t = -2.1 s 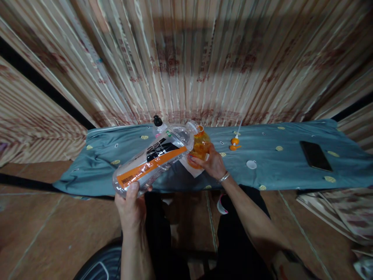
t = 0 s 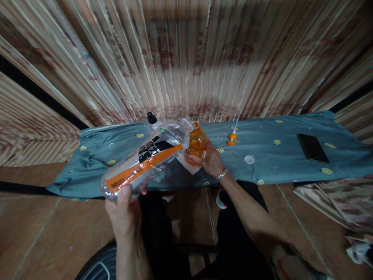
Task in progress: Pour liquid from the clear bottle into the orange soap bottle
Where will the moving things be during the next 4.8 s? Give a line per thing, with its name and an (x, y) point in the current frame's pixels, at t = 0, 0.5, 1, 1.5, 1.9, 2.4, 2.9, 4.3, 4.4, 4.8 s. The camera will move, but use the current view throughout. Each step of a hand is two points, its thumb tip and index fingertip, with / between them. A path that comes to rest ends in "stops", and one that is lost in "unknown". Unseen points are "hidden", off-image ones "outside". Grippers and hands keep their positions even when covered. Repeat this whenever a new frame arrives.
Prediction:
left hand: (131, 183)/(126, 171) (131, 182)/(126, 168) (131, 183)/(127, 170) (132, 183)/(126, 169) (132, 184)/(127, 172) (131, 194)/(125, 174) (130, 194)/(121, 177) (134, 195)/(121, 179) stops

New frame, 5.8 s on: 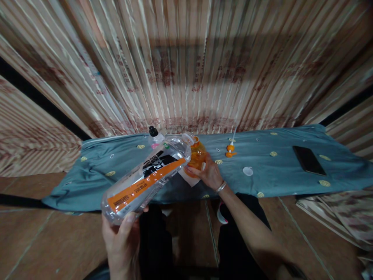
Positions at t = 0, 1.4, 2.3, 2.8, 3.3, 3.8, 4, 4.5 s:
left hand: (133, 208)/(120, 194) (136, 209)/(121, 195) (136, 208)/(123, 194) (136, 209)/(123, 194) (141, 205)/(124, 190) (143, 205)/(128, 190) stops

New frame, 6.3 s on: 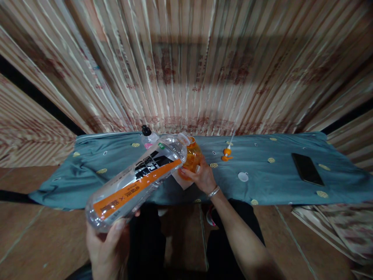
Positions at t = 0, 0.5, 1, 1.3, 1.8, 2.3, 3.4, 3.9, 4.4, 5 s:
left hand: (125, 212)/(111, 192) (126, 212)/(112, 195) (126, 213)/(112, 194) (126, 213)/(112, 193) (125, 214)/(111, 195) (120, 222)/(107, 194) stops

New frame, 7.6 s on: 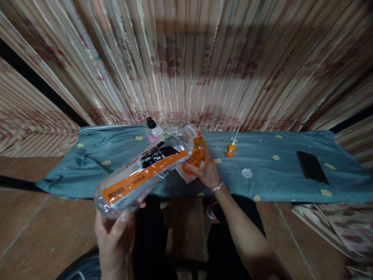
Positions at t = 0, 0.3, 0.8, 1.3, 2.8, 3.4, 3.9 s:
left hand: (128, 208)/(116, 186) (128, 208)/(115, 188) (128, 210)/(113, 187) (127, 210)/(112, 189) (131, 210)/(109, 186) stops

